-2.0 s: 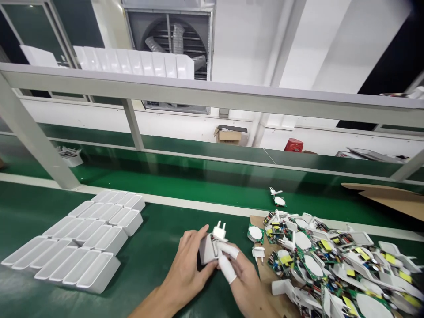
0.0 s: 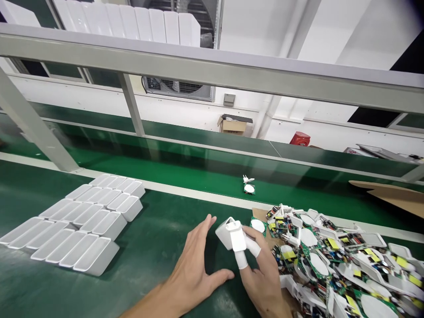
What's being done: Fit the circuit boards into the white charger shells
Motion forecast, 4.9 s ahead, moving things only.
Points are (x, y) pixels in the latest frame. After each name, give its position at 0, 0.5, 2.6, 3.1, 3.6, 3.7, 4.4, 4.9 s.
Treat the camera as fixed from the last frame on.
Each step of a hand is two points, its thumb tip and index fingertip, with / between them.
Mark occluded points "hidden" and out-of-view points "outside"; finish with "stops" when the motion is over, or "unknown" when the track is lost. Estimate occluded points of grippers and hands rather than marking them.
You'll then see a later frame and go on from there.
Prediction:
white charger shell with board and plug: (229, 234) (227, 236) (237, 217) stops
white charger shell: (98, 256) (98, 256) (98, 256) (98, 256) (128, 242) (163, 237) (196, 233) (203, 243)
green circuit board with plug: (249, 187) (249, 187) (213, 174) (211, 286) (216, 266) (220, 258) (220, 245) (215, 237)
left hand: (225, 268)/(209, 215) (221, 265)/(206, 213) (214, 172)/(210, 170) (204, 244)/(201, 239) (136, 246)/(137, 247) (158, 244)/(160, 245) (196, 252)/(200, 211) (196, 249)/(209, 213)
right hand: (239, 249)/(233, 232) (236, 248)/(226, 238) (216, 250)/(211, 244) (216, 271)/(217, 244) (219, 270)/(211, 243) (224, 264)/(218, 239) (231, 257)/(226, 234) (233, 258)/(226, 235)

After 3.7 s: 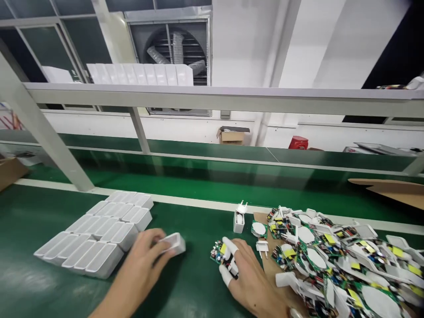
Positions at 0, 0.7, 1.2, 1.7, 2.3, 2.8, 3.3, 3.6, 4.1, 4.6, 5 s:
white charger shell: (172, 245) (202, 240) (209, 247) (210, 248) (211, 248) (211, 248) (215, 253) (215, 249) (213, 244) stops
green circuit board with plug: (222, 254) (221, 242) (215, 232) (216, 234) (216, 232) (215, 233) (213, 237) (205, 237) (201, 229) (203, 227) (208, 228)
left hand: (169, 248)/(170, 250) (203, 256)/(204, 218) (203, 252)/(212, 217) (205, 253)/(214, 218) (207, 254)/(214, 218) (207, 254)/(214, 218) (213, 264)/(218, 223) (213, 251)/(212, 220) (207, 246)/(205, 214) (206, 240)/(204, 216) (203, 232)/(210, 231)
right hand: (229, 266)/(222, 242) (235, 259)/(228, 237) (236, 257)/(228, 235) (236, 257)/(227, 236) (234, 256)/(228, 235) (234, 257)/(227, 236) (228, 263)/(225, 240) (229, 257)/(222, 241) (223, 252)/(212, 248) (222, 250)/(211, 246) (224, 256)/(216, 251)

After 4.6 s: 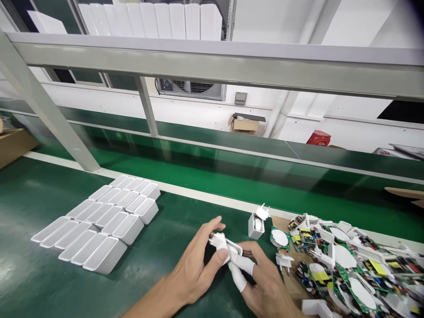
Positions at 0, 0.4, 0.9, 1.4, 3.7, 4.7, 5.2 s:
white charger shell: (229, 252) (228, 251) (228, 256) (237, 258) (250, 225) stops
white charger shell: hidden hidden hidden hidden (189, 228) (221, 251) (224, 255)
green circuit board with plug: (280, 238) (280, 238) (280, 238) (280, 238) (238, 266) (235, 256) (236, 257)
left hand: (221, 249)/(220, 220) (217, 237)/(226, 237) (216, 234)/(223, 233) (239, 270)/(235, 231) (183, 230)/(185, 237) (224, 259)/(230, 239) (224, 258)/(234, 241)
right hand: (240, 264)/(228, 259) (241, 269)/(232, 262) (238, 266)/(228, 247) (243, 255)/(230, 251) (255, 278)/(244, 263) (252, 270)/(242, 254) (256, 276)/(242, 255)

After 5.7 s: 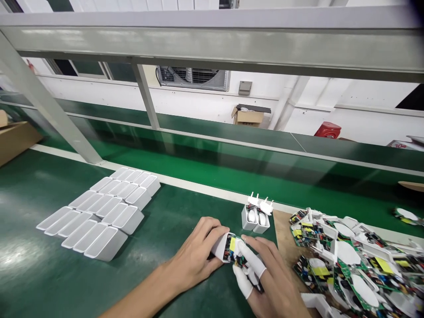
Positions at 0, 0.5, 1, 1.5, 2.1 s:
white charger shell: (222, 246) (223, 247) (224, 253) (226, 254) (230, 247)
green circuit board with plug: (234, 249) (235, 250) (234, 260) (225, 251) (233, 245)
left hand: (222, 252)/(231, 234) (226, 254)/(232, 233) (231, 267)/(238, 241) (226, 251)/(220, 210) (219, 234)/(225, 228)
right hand: (250, 263)/(240, 248) (251, 265)/(241, 255) (244, 270)/(240, 249) (238, 268)/(225, 258) (241, 261)/(230, 253)

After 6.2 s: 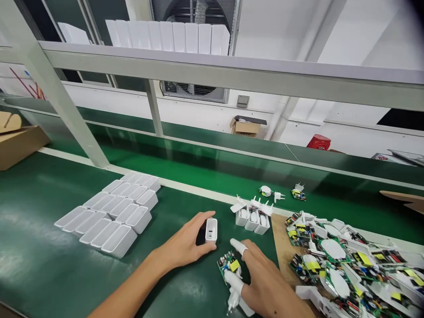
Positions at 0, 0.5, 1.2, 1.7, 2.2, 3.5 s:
white charger shell: (211, 231) (213, 231) (217, 239) (220, 243) (220, 244) (223, 248)
green circuit board with plug: (229, 267) (225, 267) (236, 241) (233, 245) stops
left hand: (211, 243)/(215, 214) (209, 248)/(214, 213) (217, 257)/(224, 230) (218, 247)/(232, 227) (218, 248)/(234, 229) (222, 253)/(237, 230)
right hand: (234, 273)/(230, 249) (241, 278)/(232, 255) (252, 255)/(248, 231) (251, 264)/(245, 237) (250, 266)/(246, 236) (248, 263)/(242, 234)

